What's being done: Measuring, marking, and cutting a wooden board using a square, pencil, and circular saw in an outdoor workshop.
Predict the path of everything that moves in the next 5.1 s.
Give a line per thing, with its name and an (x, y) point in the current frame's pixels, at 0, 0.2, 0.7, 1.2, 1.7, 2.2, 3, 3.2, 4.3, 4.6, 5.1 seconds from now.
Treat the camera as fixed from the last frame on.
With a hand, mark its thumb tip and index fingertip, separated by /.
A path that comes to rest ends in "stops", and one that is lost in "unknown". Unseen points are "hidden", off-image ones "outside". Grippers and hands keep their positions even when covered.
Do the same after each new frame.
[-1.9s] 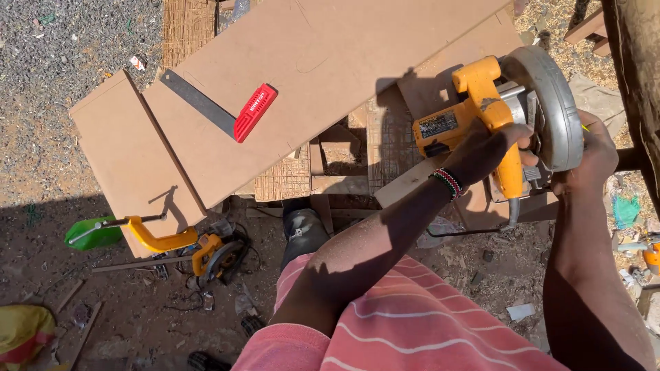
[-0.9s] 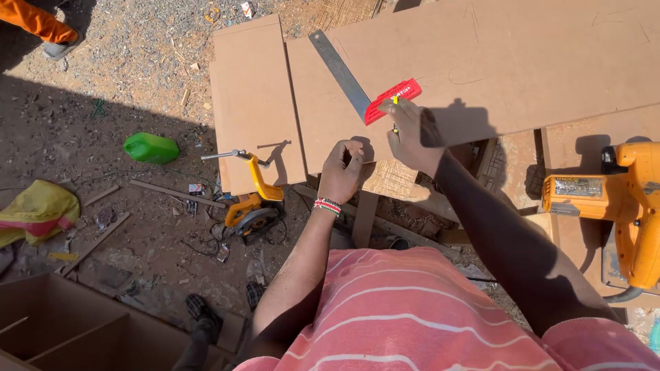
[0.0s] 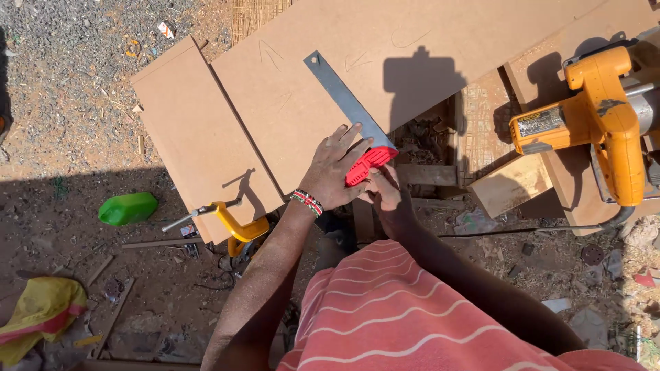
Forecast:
try square with red handle: (363, 129) (358, 121) (360, 123) (360, 122) (360, 122) (362, 123) (359, 121) (363, 145) (292, 111) stops
yellow pencil: (372, 161) (378, 176) (414, 130) (391, 120) (383, 111) (333, 34) (418, 183) (398, 188) (329, 196) (317, 197) (293, 218)
yellow C-clamp: (232, 223) (232, 223) (232, 223) (232, 223) (232, 223) (232, 223) (232, 223) (232, 223) hidden hidden (244, 211)
left hand: (363, 185)/(371, 139) (359, 175)/(368, 133) (367, 172)/(371, 135) (367, 174)/(370, 135) (365, 174)/(369, 135) (364, 173)/(369, 134) (357, 177)/(364, 148) (370, 200)/(369, 169) (199, 198)/(194, 188) (252, 193)/(225, 187) (209, 168)/(207, 163)
right hand: (382, 178)/(375, 166) (370, 183)/(375, 163) (413, 122)/(404, 133) (388, 120)/(394, 123) (375, 114)/(380, 115) (330, 39)/(331, 47) (404, 170)/(399, 170) (386, 155)/(391, 185) (287, 205)/(305, 217) (331, 217)/(334, 209) (270, 196)/(272, 196)

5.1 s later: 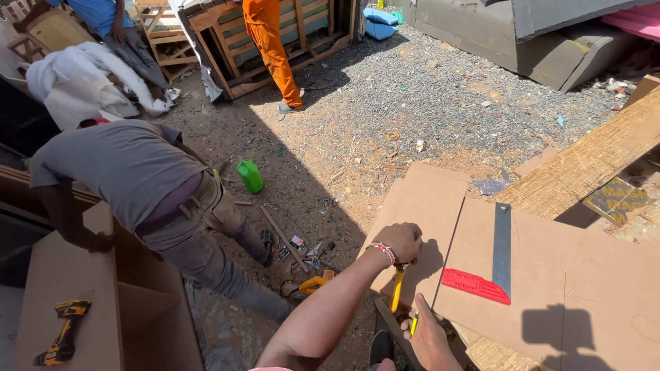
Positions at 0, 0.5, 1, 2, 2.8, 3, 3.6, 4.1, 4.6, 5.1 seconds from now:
yellow pencil: (414, 326) (413, 326) (412, 324) outside hidden hidden outside hidden hidden hidden
yellow C-clamp: (398, 283) (388, 289) (350, 304) (432, 334) (488, 348) (509, 355) (537, 367) (540, 365) outside outside
short rectangular guide board: (425, 229) (425, 229) (420, 234) (630, 317) (626, 308) (627, 309) (629, 312) (627, 315) (637, 314) (637, 314)
left hand: (418, 241)/(413, 236) (400, 299)/(389, 295) (354, 312)/(340, 332) (441, 343)/(426, 370) (500, 361)/outside (519, 370)/outside outside outside outside outside
right hand: (419, 295)/(414, 295) (418, 297)/(412, 294) (408, 300)/(395, 308) outside outside outside outside outside outside outside

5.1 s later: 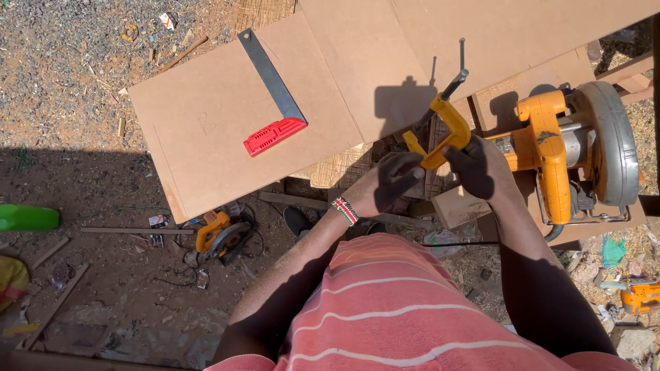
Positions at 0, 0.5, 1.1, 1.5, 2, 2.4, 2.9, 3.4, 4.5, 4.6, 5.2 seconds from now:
yellow C-clamp: (445, 129) (422, 131) (416, 129) (402, 157) (377, 179) (376, 177) (388, 192) (380, 180) (370, 159) (370, 164) (369, 155)
long wooden board: (443, 46) (439, 46) (440, 50) (431, 70) (416, 84) (414, 66) stops
left hand: (418, 169)/(420, 157) (260, 175)/(266, 173) (272, 178)/(278, 175) (261, 221)/(266, 215) (249, 239)/(255, 236) (292, 235)/(294, 252) (400, 154)/(389, 151) (377, 143)/(354, 151) (434, 140)/(407, 116) (435, 145)/(409, 110) (423, 164)/(427, 137)
right hand: (441, 144)/(447, 147) (426, 145)/(431, 148) (416, 144)/(417, 149) (406, 172)/(408, 178) (378, 194)/(378, 190) (376, 193)/(376, 186) (383, 195)/(390, 187) (384, 193)/(383, 187) (382, 196)/(384, 187) (382, 196)/(383, 186) (396, 204)/(393, 189)

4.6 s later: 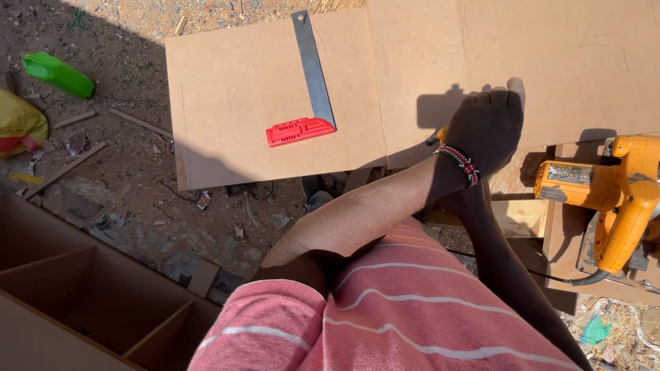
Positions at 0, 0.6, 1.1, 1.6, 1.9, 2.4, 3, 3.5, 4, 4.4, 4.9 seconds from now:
orange circular saw with silver guard: (617, 196) (617, 196) (617, 196) (617, 196) (617, 196) (617, 196) (617, 196) (617, 196) (619, 199) (625, 194) (585, 278)
try square with red handle: (311, 97) (311, 97) (311, 97) (342, 63) (507, 43) (494, 35) (520, 63) (494, 71) stops
yellow pencil: hidden hidden hidden hidden hidden hidden (581, 200) (580, 175) (420, 111) (371, 143) (306, 104)
yellow C-clamp: (439, 135) (443, 126) (444, 155) stops
left hand: (518, 139)/(514, 91) (518, 144)/(534, 118) (431, 140)/(462, 115) (349, 114)/(345, 88) (479, 85)/(488, 62) (538, 109)/(523, 95) (521, 88)/(502, 85) (631, 140)/(619, 140) (446, 105)/(453, 95) (387, 143)/(401, 147) (321, 107)/(327, 106)
right hand: (434, 173)/(438, 164) (438, 189)/(440, 173) (434, 188)/(440, 165) (475, 239)/(469, 229) (476, 242)/(474, 232) (488, 241)/(487, 221) (563, 192)/(560, 178) (560, 190)/(575, 178) (616, 200)/(635, 194) (631, 206)/(619, 202) (636, 300)/(604, 285)

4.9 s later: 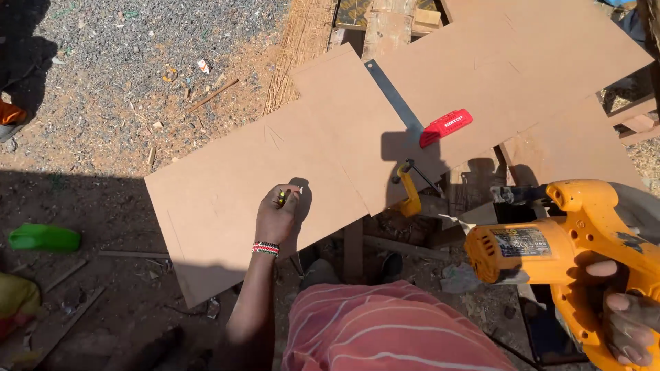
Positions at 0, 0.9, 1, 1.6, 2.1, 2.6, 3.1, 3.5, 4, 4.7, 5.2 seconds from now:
orange circular saw with silver guard: (588, 253) (370, 287) (366, 283) (352, 280) (351, 276) (353, 275) (349, 270) (347, 263) (344, 265) (338, 255) (328, 225)
yellow pencil: (282, 197) (289, 225) (288, 226) (294, 214) (298, 214) (299, 213) (300, 213) (298, 212) (225, 147) (221, 145) (220, 143)
left hand: (294, 195)/(300, 192) (298, 244)/(302, 196) (301, 247)/(299, 199) (280, 205)/(309, 189) (312, 229)/(318, 189) (314, 229)/(321, 189) (314, 228)/(319, 189) (312, 222)/(313, 186) (224, 153)/(228, 135) (223, 146)/(227, 144) (224, 144)/(228, 143)
right hand: (632, 257)/(599, 255) (344, 341)/(350, 309) (345, 339)/(347, 316) (332, 328)/(340, 295) (329, 320)/(340, 299) (334, 317)/(342, 299) (328, 312)/(333, 296) (307, 317)/(309, 301) (325, 289)/(326, 279) (323, 287)/(320, 267) (300, 261)/(307, 237)

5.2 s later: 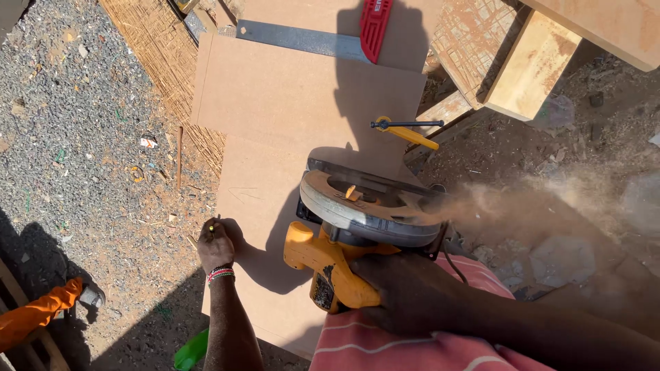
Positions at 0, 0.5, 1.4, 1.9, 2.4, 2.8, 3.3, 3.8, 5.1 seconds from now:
orange circular saw with silver guard: (359, 229) (306, 225) (253, 211) (227, 203) (209, 193) (202, 191) (190, 188) (167, 196) outside
yellow pencil: (212, 227) (213, 226) (212, 224) (212, 225) hidden hidden hidden hidden outside
square wooden board piece: hidden hidden hidden hidden hidden hidden (299, 271) (294, 284) (250, 293)
left hand: (216, 226)/(218, 218) (216, 222)/(220, 216) (216, 219)/(221, 211) (215, 217)/(218, 211) (239, 231)/(225, 212) (239, 231)/(231, 213) (241, 228)/(237, 213) (234, 226)/(227, 222) (195, 364)/(200, 362)
right hand: (362, 319)/(350, 281) (320, 288)/(318, 269) (248, 259)/(262, 245) (220, 251)/(231, 240) (203, 239)/(213, 230) (196, 233)/(207, 224) (181, 230)/(191, 221) (149, 235)/(170, 223) outside

